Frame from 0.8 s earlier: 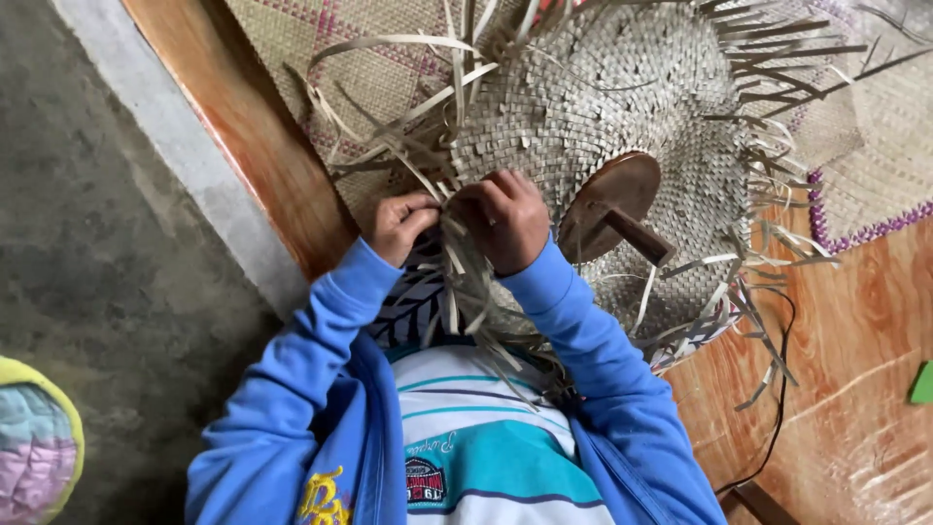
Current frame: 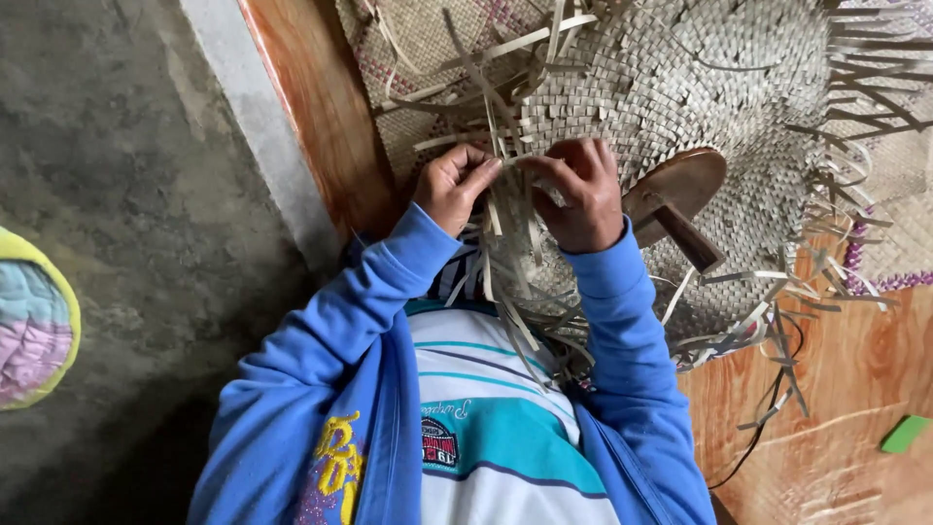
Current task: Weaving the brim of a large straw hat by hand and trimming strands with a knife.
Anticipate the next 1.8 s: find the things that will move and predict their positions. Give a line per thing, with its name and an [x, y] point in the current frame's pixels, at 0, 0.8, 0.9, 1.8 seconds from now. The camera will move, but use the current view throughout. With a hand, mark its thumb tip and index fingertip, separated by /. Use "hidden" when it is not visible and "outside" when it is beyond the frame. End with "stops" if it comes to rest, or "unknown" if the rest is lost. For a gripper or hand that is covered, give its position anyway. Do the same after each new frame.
thin straw strand: [516, 159] [555, 206] [557, 169] [565, 215]
left hand: [497, 164]/[497, 169] [504, 167]/[514, 161] stops
right hand: [525, 170]/[522, 159] [518, 159]/[515, 161] [520, 141]/[530, 144] [534, 138]/[539, 147]

